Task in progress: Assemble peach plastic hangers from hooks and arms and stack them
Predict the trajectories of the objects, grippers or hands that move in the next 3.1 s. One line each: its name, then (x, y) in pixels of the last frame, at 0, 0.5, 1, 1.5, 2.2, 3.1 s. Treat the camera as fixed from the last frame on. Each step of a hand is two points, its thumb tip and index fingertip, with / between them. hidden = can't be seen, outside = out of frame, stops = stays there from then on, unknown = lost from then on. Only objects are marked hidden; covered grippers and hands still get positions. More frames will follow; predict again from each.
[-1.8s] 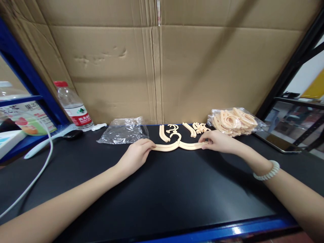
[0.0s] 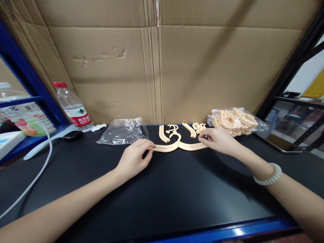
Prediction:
right hand: (202, 139)/(201, 142) (201, 138)/(199, 139) (201, 138)/(198, 137) (201, 137)/(198, 137) (197, 134)/(193, 135) (164, 132)/(165, 129)

